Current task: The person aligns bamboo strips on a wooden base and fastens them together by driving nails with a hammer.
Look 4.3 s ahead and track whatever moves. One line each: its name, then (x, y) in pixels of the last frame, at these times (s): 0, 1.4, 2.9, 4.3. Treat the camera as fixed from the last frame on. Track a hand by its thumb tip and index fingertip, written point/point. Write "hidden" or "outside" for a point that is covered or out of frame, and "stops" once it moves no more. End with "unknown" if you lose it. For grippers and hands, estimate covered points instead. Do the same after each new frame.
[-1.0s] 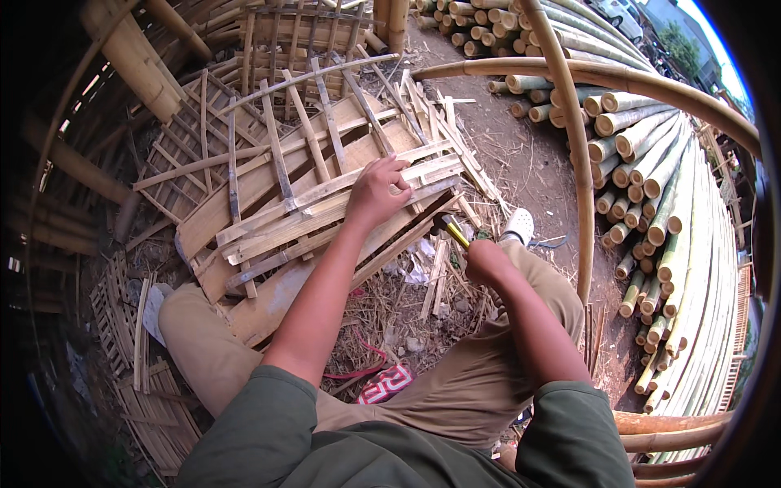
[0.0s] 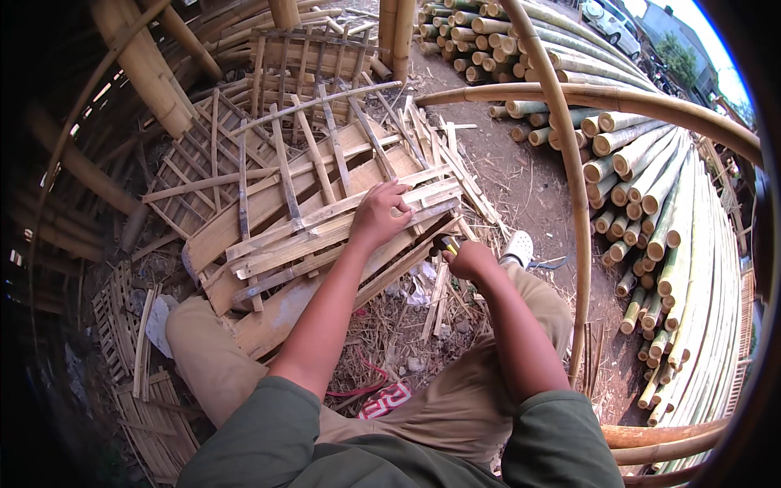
claw hammer with yellow and black handle: (453, 249) (443, 218) (442, 204) (431, 215)
right hand: (442, 257)/(462, 264) (438, 219)/(444, 232) (434, 205)/(439, 217) (424, 217)/(430, 227)

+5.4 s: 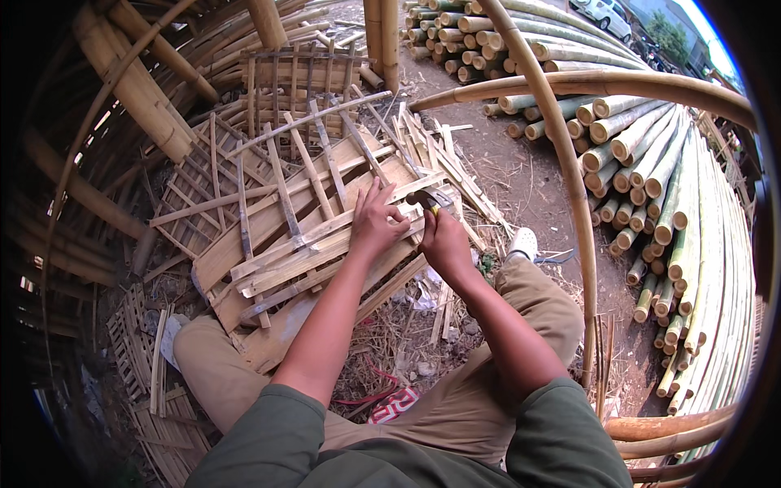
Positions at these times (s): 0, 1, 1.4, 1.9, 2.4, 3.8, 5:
claw hammer with yellow and black handle: (434, 210) (430, 220) (457, 213) (461, 214) (460, 218) (470, 204) (462, 191)
bamboo slat lattice frame: (323, 200) (323, 200) (323, 200) (323, 200) (322, 194) (342, 195) (343, 195)
bunch of loose bamboo strips: (333, 238) (333, 238) (333, 238) (333, 238) (348, 229) (373, 224) (370, 235)
left hand: (407, 221)/(398, 225) (404, 223)/(397, 225) (410, 219)/(400, 220) (396, 213)/(398, 205) (326, 221)/(322, 203) (294, 242)/(270, 236) (406, 194)/(386, 176)
right hand: (426, 214)/(432, 223) (422, 224)/(432, 233) (448, 206)/(451, 222) (439, 216)/(456, 228) (436, 215)/(452, 226) (449, 202)/(461, 212) (455, 192)/(460, 200)

